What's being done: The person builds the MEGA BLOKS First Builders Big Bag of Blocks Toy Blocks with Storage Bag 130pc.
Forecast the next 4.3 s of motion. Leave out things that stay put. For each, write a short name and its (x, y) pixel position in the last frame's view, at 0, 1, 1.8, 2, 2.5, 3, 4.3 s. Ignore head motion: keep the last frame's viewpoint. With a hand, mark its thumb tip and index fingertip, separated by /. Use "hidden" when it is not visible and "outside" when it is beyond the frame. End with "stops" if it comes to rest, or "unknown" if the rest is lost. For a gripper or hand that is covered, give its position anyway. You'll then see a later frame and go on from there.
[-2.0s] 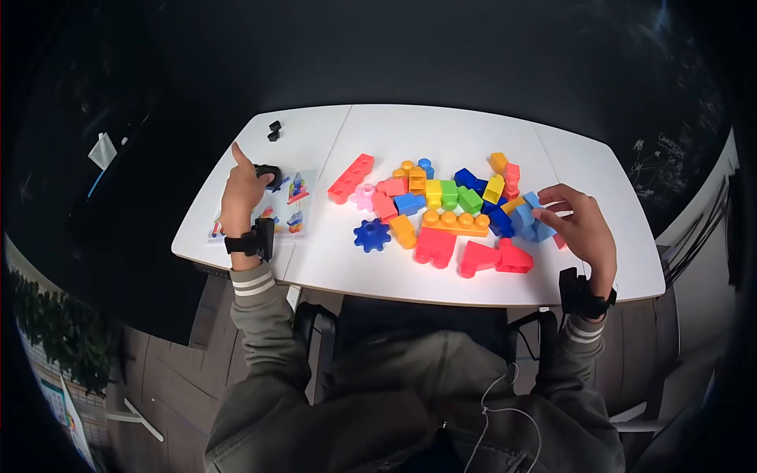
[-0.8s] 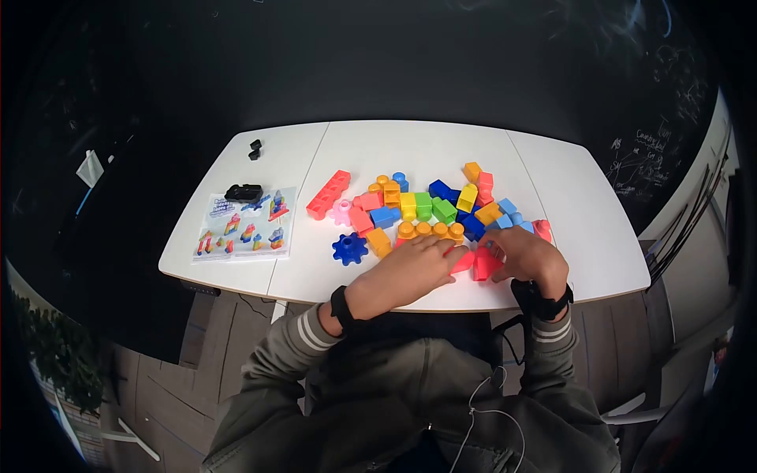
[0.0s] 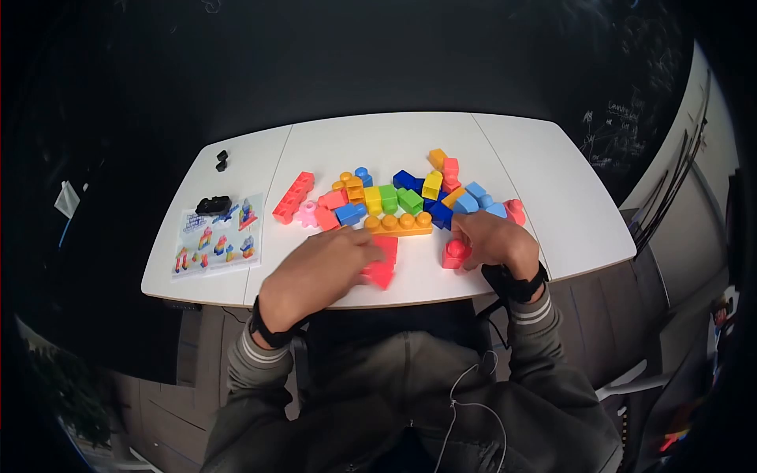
red sloped block: (455, 253) (453, 256) (453, 256) (451, 257) (449, 257) (448, 255) (434, 257)
red two-stud block: (386, 248) (431, 281) (425, 258) (425, 257) (418, 257) (417, 257) (408, 259)
red sloped block: (377, 274) (340, 263) (340, 263) (340, 263) (357, 271) (375, 263) hidden
left hand: (363, 277)/(375, 255) (409, 294)/(427, 255) (406, 269)/(415, 246) (408, 268)/(418, 242) (339, 271)/(354, 248) (382, 271)/(380, 221) (400, 266)/(397, 243)
right hand: (463, 270)/(462, 237) (459, 271)/(457, 243) (457, 273)/(455, 244) (457, 270)/(451, 242) (453, 275)/(445, 241) (436, 273)/(427, 236) (432, 270)/(413, 239)

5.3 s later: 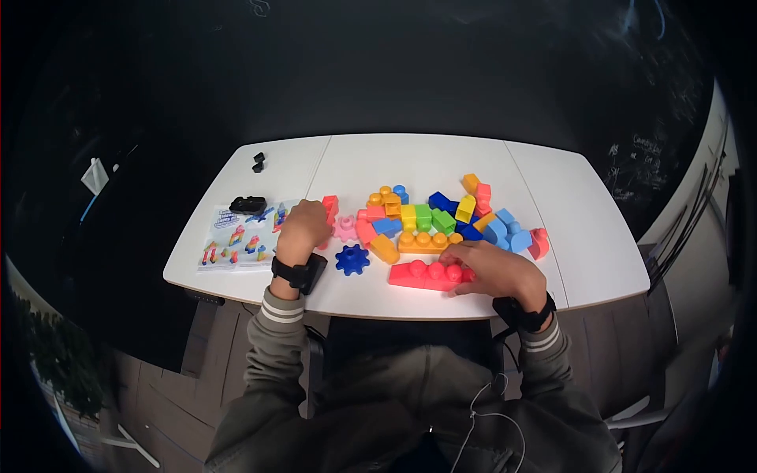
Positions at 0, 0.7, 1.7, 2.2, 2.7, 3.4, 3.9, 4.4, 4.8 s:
red sloped block: (457, 278) (482, 296) stops
red two-stud block: (427, 276) (448, 295) stops
long red four-stud block: (328, 213) (438, 263) (437, 271) (436, 273) (446, 276) (451, 284) stops
long orange four-stud block: (429, 242) (429, 242) (429, 242) (436, 240) (442, 261) (449, 266) stops
red single-stud block: (365, 232) (365, 232) (365, 232) (365, 232) (365, 232) (365, 232) (372, 231) (369, 229) (416, 245)
left hand: (327, 225)/(318, 219) (427, 234)/(425, 255) (413, 287)/(406, 264) (425, 283)/(439, 224) (426, 295)/(446, 246) (363, 225)/(366, 205) (369, 239)/(374, 216) (370, 238)/(370, 213) (410, 254)/(423, 224)
right hand: (452, 292)/(444, 260) (443, 276)/(442, 233) (453, 284)/(456, 262) (455, 288)/(453, 261) (472, 297)/(465, 258) (486, 271)/(483, 235) (530, 247)/(527, 223) (541, 246)/(538, 225) (490, 221)/(484, 192)

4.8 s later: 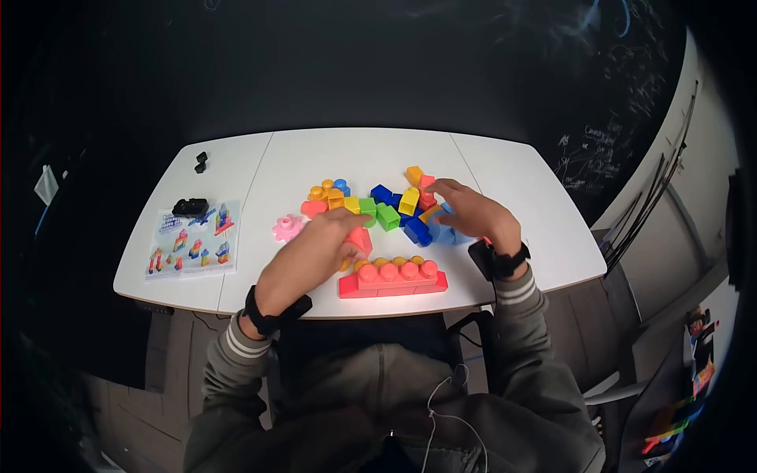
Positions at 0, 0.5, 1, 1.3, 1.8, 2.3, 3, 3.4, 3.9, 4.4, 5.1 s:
red single-stud block: (358, 241) (365, 249) (365, 249) (365, 249) (366, 251) stops
red single-stud block: (427, 183) (425, 185) (396, 237) (383, 248) (385, 252) stops
red single-stud block: (426, 200) (426, 200) (426, 200) (426, 200) (426, 200) (428, 184) (404, 251) stops
red single-stud block: (313, 208) (313, 208) (313, 208) (313, 208) (313, 208) (313, 208) (313, 208) (323, 212) (330, 220) (396, 240) (422, 243)
left hand: (354, 250)/(365, 219) (363, 260)/(375, 227) (361, 259)/(375, 232) (359, 261)/(368, 235) (366, 262)/(373, 238) (376, 270)/(383, 239) (373, 264)/(370, 239) (312, 225)/(311, 207) (317, 231)/(310, 219) (396, 253)/(399, 218) (390, 287)/(387, 245)
right hand: (436, 213)/(429, 184) (428, 198)/(427, 194) (405, 239)/(396, 217) (391, 257)/(381, 234) (429, 195)/(430, 177) (436, 190)/(428, 169) (411, 260)/(405, 238) (420, 261)/(401, 239) (430, 262)/(414, 231) (394, 257)/(390, 200) (425, 256)/(420, 235)

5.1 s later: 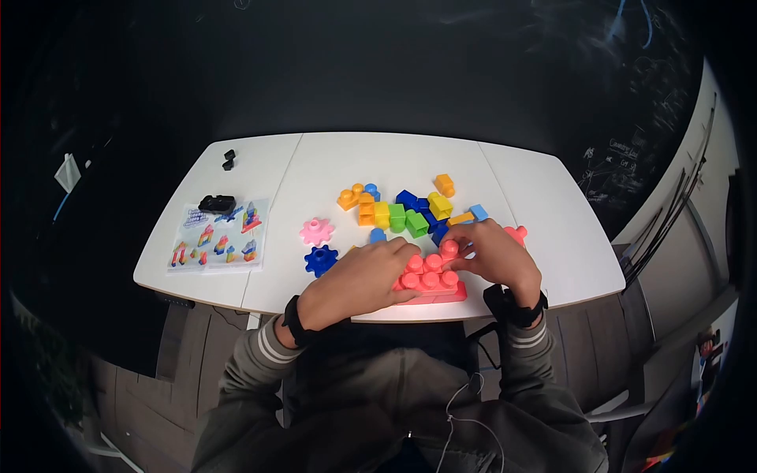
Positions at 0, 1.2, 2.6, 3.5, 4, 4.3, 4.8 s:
orange two-stud block: (365, 209) (365, 209) (351, 210) (399, 226) (394, 222) (406, 247) (414, 261)
orange two-stud block: (460, 219) (460, 219) (459, 215) (460, 229) (445, 244) stops
left hand: (417, 293)/(415, 252) (416, 284)/(415, 245) (358, 221)/(344, 201) (411, 234)/(402, 212) (407, 232)/(393, 209) (415, 263)/(421, 218) (429, 282)/(427, 230)
right hand: (452, 264)/(447, 243) (440, 289)/(432, 251) (458, 217)/(461, 208) (441, 249)/(440, 205) (429, 275)/(433, 225) (429, 280)/(435, 224) (434, 278)/(442, 225)

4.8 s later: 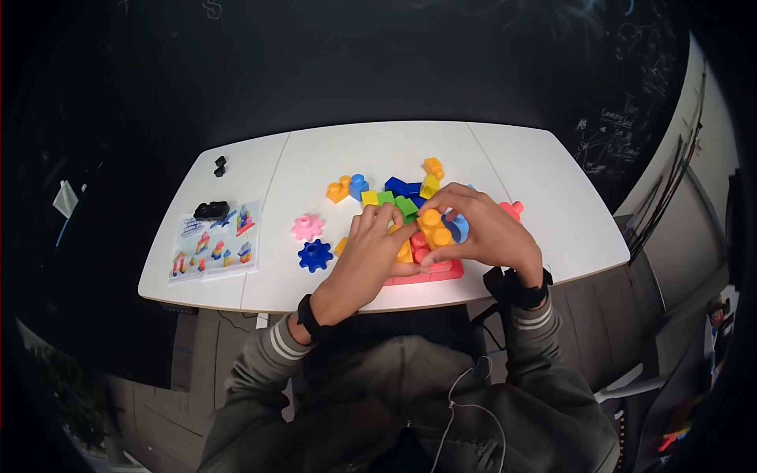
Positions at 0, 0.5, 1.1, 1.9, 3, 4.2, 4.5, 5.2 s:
red sloped block: (447, 272) (447, 272) (447, 272) (447, 272) (447, 272) (432, 295) (436, 294) (441, 293)
red two-stud block: (412, 279) (412, 279) (412, 279) (412, 279) (412, 279) (398, 301) (400, 301) (407, 298)
red sloped block: (363, 282) (363, 282) (363, 282) (363, 282) (363, 282) (357, 301) (357, 300) (362, 296)
long red four-stud block: (416, 268) (416, 268) (416, 268) (416, 268) (416, 268) (397, 295) (400, 293) (405, 290)
red single-stud block: (434, 243) (434, 243) (434, 243) (434, 243) (434, 243) (428, 263) stops
orange two-stud block: (403, 247) (401, 245) (396, 251) (396, 250) (386, 270) (389, 273) (389, 273) (395, 270)
orange two-stud block: (435, 229) (422, 240) (419, 248) (419, 248) (409, 268) (411, 270) stops
orange single-stud block: (434, 168) (434, 168) (434, 168) (434, 168) (446, 138) (366, 264) stops
orange single-stud block: (341, 246) (341, 246) (341, 246) (341, 246) (341, 246) (341, 246) (348, 248) (422, 224)
left hand: (422, 268)/(414, 215) (414, 265)/(403, 222) (355, 206)/(346, 184) (412, 275)/(409, 225) (359, 247)/(355, 205) (357, 275)/(365, 232) (337, 256)/(354, 235) (401, 250)/(398, 207)
right hand: (424, 263)/(429, 209) (409, 273)/(425, 224) (454, 214)/(461, 193) (457, 183)/(453, 167) (450, 151)/(448, 127) (423, 297)/(413, 254) (420, 299)/(413, 253) (423, 242)/(425, 203)

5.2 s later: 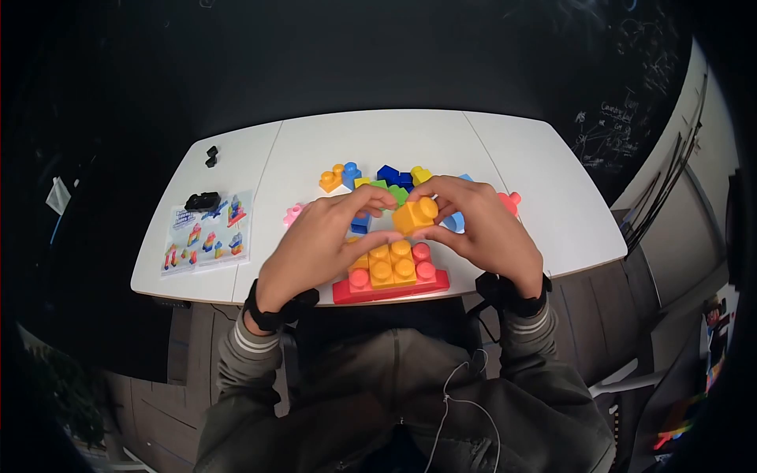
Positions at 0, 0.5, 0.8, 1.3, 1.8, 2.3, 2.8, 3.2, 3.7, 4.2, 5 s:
orange single-stud block: (358, 260) (356, 249) (362, 248) (369, 242) (364, 256) stops
orange single-stud block: (415, 215) (423, 243) (434, 249) stops
yellow single-stud block: (421, 176) (421, 176) (421, 176) (421, 176) (418, 179) (427, 186) (361, 235) (364, 233) stops
yellow single-stud block: (362, 182) (362, 182) (362, 182) (362, 182) (362, 182) (362, 182) (362, 191) (363, 197) (347, 211) (344, 211) (335, 212)
green single-stud block: (380, 186) (380, 186) (380, 186) (380, 186) (380, 186) (380, 186) (380, 186) (380, 186) (380, 186) (374, 206) (339, 165)
left hand: (394, 241)/(391, 197) (367, 262)/(363, 237) (371, 263)/(367, 239) (376, 262)/(369, 235) (315, 205)/(309, 198) (353, 228)/(351, 220) (359, 214)/(374, 185) (356, 211)/(369, 185) (352, 219)/(350, 189) (354, 225)/(373, 195) (336, 178)/(332, 148)
right hand: (416, 233)/(418, 193) (434, 252)/(425, 234) (474, 247)/(455, 223) (475, 215)/(473, 187) (420, 207)/(403, 180) (426, 199)/(412, 169) (354, 259)/(357, 216) (358, 256)/(367, 212) (392, 234)/(401, 204) (395, 229)/(409, 201) (399, 225)/(415, 204)

